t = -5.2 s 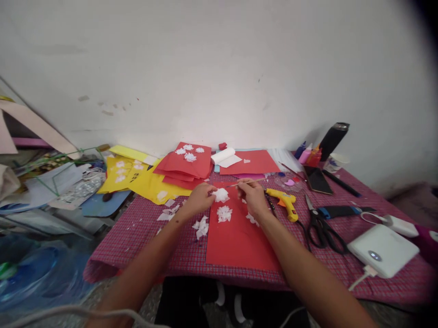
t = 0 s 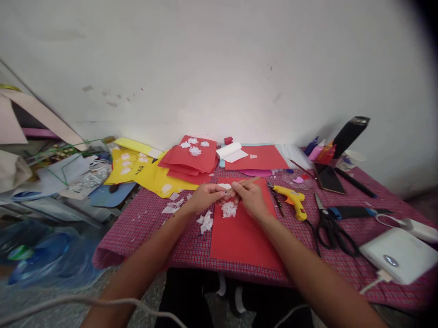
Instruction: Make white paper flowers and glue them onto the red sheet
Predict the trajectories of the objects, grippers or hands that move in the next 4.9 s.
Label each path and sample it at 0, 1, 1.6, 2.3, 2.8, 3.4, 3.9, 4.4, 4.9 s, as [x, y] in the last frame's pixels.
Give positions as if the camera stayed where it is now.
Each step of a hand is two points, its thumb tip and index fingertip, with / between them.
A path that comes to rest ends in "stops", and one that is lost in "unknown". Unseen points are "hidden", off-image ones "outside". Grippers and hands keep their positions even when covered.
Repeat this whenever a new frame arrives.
thin wooden curling tool: [246, 181] [254, 181] [257, 181] [257, 184] [245, 190] [245, 191] [248, 186] [249, 184] [247, 182]
small white paper piece: [227, 189] [212, 189] hidden hidden hidden hidden hidden hidden hidden
small white paper piece: hidden hidden [228, 188] [217, 176] [221, 180] [222, 182] [224, 183] [227, 186] [229, 188]
left hand: [225, 195]/[227, 195] [210, 196]/[214, 196] [225, 191]/[227, 190] [219, 176]/[218, 178] [222, 180]/[221, 180] [223, 182]/[224, 181] [224, 184]/[225, 178] [228, 188]/[229, 181] [229, 188]/[230, 184]
right hand: [235, 183]/[233, 193] [246, 177]/[243, 185] [245, 177]/[243, 185] [243, 180]/[242, 185] [235, 187]/[231, 188] [234, 188]/[231, 188] [239, 183]/[236, 184] [239, 180]/[235, 186] [236, 182]/[235, 190]

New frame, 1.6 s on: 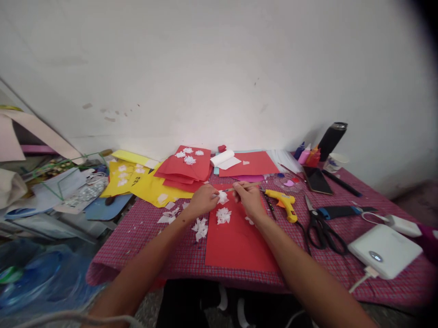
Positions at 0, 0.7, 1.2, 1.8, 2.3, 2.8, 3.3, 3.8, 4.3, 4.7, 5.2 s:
thin wooden curling tool: [247, 187] [247, 189] [236, 196] [236, 196] [239, 192] [240, 189] [238, 188] [238, 188] [237, 187] [242, 185] [244, 185]
small white paper piece: [221, 195] [211, 184] [214, 188] [216, 189] [217, 190] [220, 193] [222, 194] [221, 194] [222, 197] [222, 195] [207, 198]
left hand: [218, 198]/[221, 197] [212, 184]/[211, 185] [215, 187]/[214, 187] [216, 189]/[217, 188] [217, 191]/[218, 185] [220, 194]/[222, 188] [221, 194]/[223, 191] [221, 195]/[222, 192] [223, 199]/[224, 195] [221, 198]/[222, 194] [206, 207]/[209, 204]
right hand: [236, 184]/[235, 191] [234, 186]/[233, 191] [226, 193]/[224, 194] [226, 194]/[223, 194] [230, 189]/[228, 191] [230, 186]/[227, 192] [228, 188]/[228, 196] [227, 190]/[227, 196] [229, 189]/[228, 193] [236, 184]/[234, 188] [238, 184]/[235, 190]

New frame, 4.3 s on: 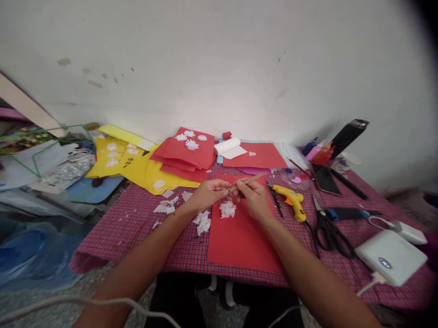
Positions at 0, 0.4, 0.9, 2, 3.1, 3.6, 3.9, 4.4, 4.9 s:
thin wooden curling tool: [249, 180] [254, 179] [256, 179] [258, 179] [253, 185] [248, 190] [248, 187] [249, 185] [247, 193]
small white paper piece: [229, 190] [229, 188] [212, 190] hidden hidden hidden hidden hidden hidden
small white paper piece: hidden hidden hidden [224, 186] [224, 174] [230, 189] [229, 188] [223, 181] [228, 187]
left hand: [231, 193]/[231, 188] [229, 191]/[229, 186] [212, 200]/[214, 197] [222, 184]/[228, 183] [222, 175]/[224, 175] [234, 193]/[236, 189] [229, 188]/[230, 192] [223, 181]/[222, 183] [228, 188]/[227, 191]
right hand: [240, 182]/[237, 187] [249, 177]/[244, 181] [250, 178]/[246, 183] [251, 177]/[244, 177] [244, 182]/[242, 175] [237, 187]/[239, 184] [241, 184]/[240, 177] [246, 182]/[237, 181] [233, 189]/[234, 184]

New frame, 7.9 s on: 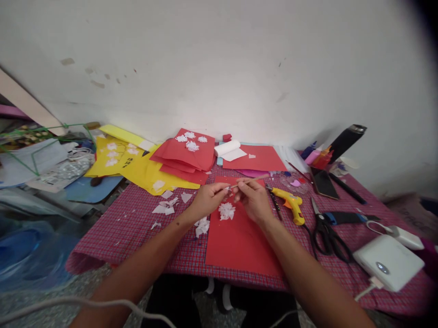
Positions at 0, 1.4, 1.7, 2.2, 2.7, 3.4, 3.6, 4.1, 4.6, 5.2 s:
thin wooden curling tool: [249, 181] [251, 184] [251, 184] [255, 185] [247, 196] stops
left hand: [230, 193]/[235, 191] [232, 195]/[234, 187] [230, 193]/[233, 189] [230, 192]/[230, 183] [232, 196]/[235, 185] [230, 194]/[229, 189] stops
right hand: [240, 184]/[238, 184] [242, 182]/[241, 190] [239, 184]/[238, 191] [248, 181]/[245, 178] [236, 192]/[234, 191] stops

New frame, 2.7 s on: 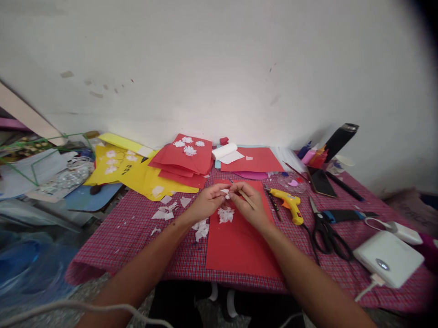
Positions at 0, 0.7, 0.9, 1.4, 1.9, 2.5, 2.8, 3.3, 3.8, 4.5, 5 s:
thin wooden curling tool: [245, 198] [244, 200] [244, 200] [244, 197] [244, 197] [244, 197] [250, 184] [257, 194] [251, 186] [235, 186] [234, 185]
left hand: [230, 198]/[232, 187] [228, 196]/[227, 192] [228, 195]/[228, 193] [226, 191]/[227, 194] [224, 189]/[224, 191] [226, 192]/[225, 194] [225, 191]/[223, 194] [226, 192]/[226, 191] [225, 189]/[226, 192] stops
right hand: [233, 194]/[232, 193] [233, 193]/[232, 193] [234, 192]/[233, 191] [231, 193]/[232, 191] [230, 194]/[233, 191] [232, 193]/[232, 191] [245, 182]/[236, 179] [238, 190]/[235, 187] [242, 183]/[236, 196] [224, 197]/[226, 201] [225, 198]/[227, 201]

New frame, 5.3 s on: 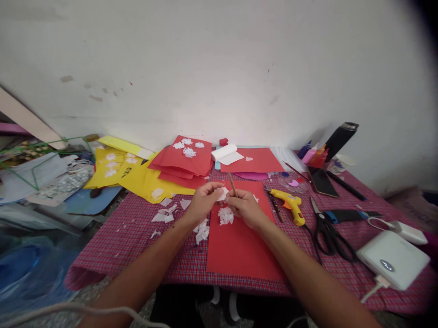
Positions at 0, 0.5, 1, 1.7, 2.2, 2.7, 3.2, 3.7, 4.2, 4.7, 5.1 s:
left hand: [224, 190]/[224, 187] [225, 192]/[221, 190] [225, 193]/[224, 191] [225, 193]/[225, 192] [225, 194]/[226, 193] [225, 194]/[226, 193] [225, 194]/[228, 194] [222, 191]/[225, 194] [223, 192]/[225, 195] [223, 194]/[225, 197] [220, 194]/[220, 199]
right hand: [227, 200]/[228, 202] [231, 195]/[234, 197] [229, 197]/[231, 197] [229, 197]/[231, 198] [228, 198]/[230, 198] [229, 194]/[232, 198] [227, 194]/[231, 200] [229, 195]/[233, 199] [226, 197]/[230, 199] [230, 195]/[233, 200] [231, 195]/[237, 201]

